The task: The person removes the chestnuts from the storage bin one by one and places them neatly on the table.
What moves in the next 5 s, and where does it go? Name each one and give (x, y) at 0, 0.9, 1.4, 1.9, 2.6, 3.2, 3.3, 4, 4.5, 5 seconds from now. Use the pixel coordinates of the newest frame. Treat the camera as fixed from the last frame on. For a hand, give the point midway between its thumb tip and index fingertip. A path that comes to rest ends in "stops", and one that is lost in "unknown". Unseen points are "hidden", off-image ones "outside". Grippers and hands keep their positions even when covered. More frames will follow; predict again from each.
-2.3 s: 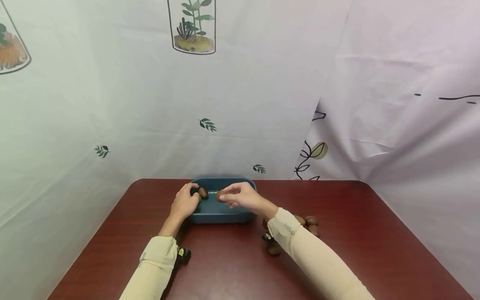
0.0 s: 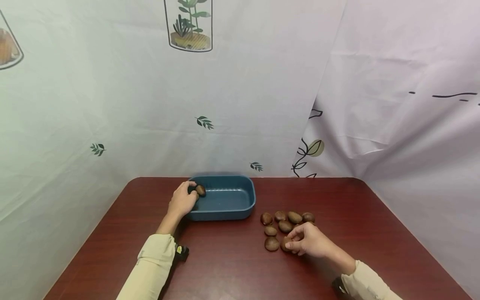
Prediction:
right hand: (283, 248) (284, 243) (285, 240) (286, 238) (250, 214) (217, 202) (215, 200) (203, 195) (201, 193) (192, 200)

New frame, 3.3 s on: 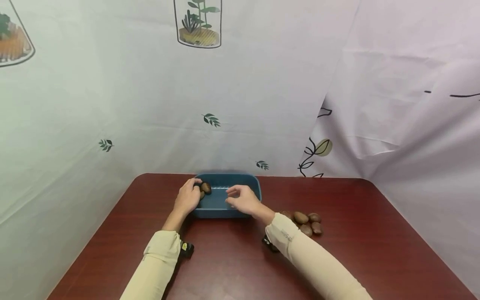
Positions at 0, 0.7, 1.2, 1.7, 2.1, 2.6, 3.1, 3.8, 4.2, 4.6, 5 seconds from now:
brown chestnut: (206, 188) (206, 188) (206, 188) (207, 193) (208, 198) (207, 197) (207, 200) (207, 203) (215, 200) (231, 199) (256, 208)
right hand: (221, 199) (208, 193) (206, 191) (198, 197) (194, 205) (195, 204) (196, 209) (198, 206) (209, 200) (226, 200) (252, 210)

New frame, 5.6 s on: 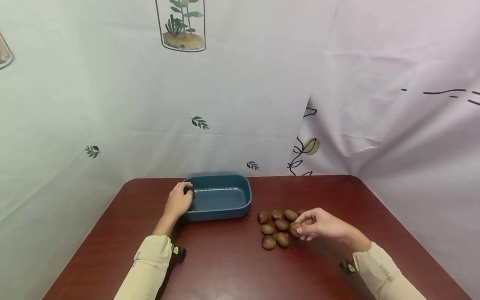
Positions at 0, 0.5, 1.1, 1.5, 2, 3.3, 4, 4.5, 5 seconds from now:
brown chestnut: (295, 229) (297, 243) stops
right hand: (293, 232) (297, 245) (298, 245) (303, 229) (271, 225) (198, 202) (185, 208) (185, 211) (187, 204)

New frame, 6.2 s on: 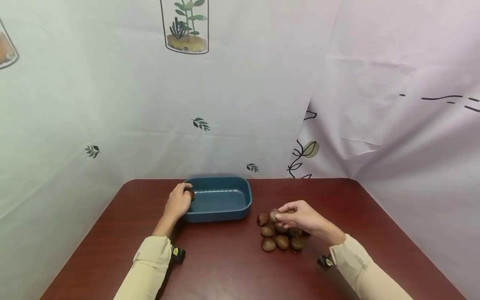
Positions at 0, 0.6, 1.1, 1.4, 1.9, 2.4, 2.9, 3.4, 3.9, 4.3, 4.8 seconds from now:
brown chestnut: (275, 216) (308, 236) (310, 241) stops
brown chestnut: (191, 195) (191, 195) (191, 195) (191, 195) (191, 195) (191, 195) (191, 195) (191, 195) (195, 202) (195, 204) (222, 201)
right hand: (273, 219) (309, 238) (311, 244) (311, 244) (303, 228) (241, 205) (205, 196) (190, 195) (182, 201) (184, 207) (216, 201)

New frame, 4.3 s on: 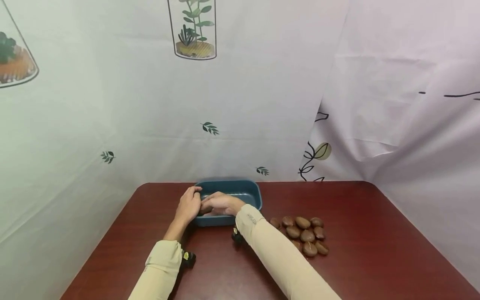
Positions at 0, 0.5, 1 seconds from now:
brown chestnut: (205, 208) (231, 204) (279, 214)
right hand: (194, 210) (225, 204) (270, 215)

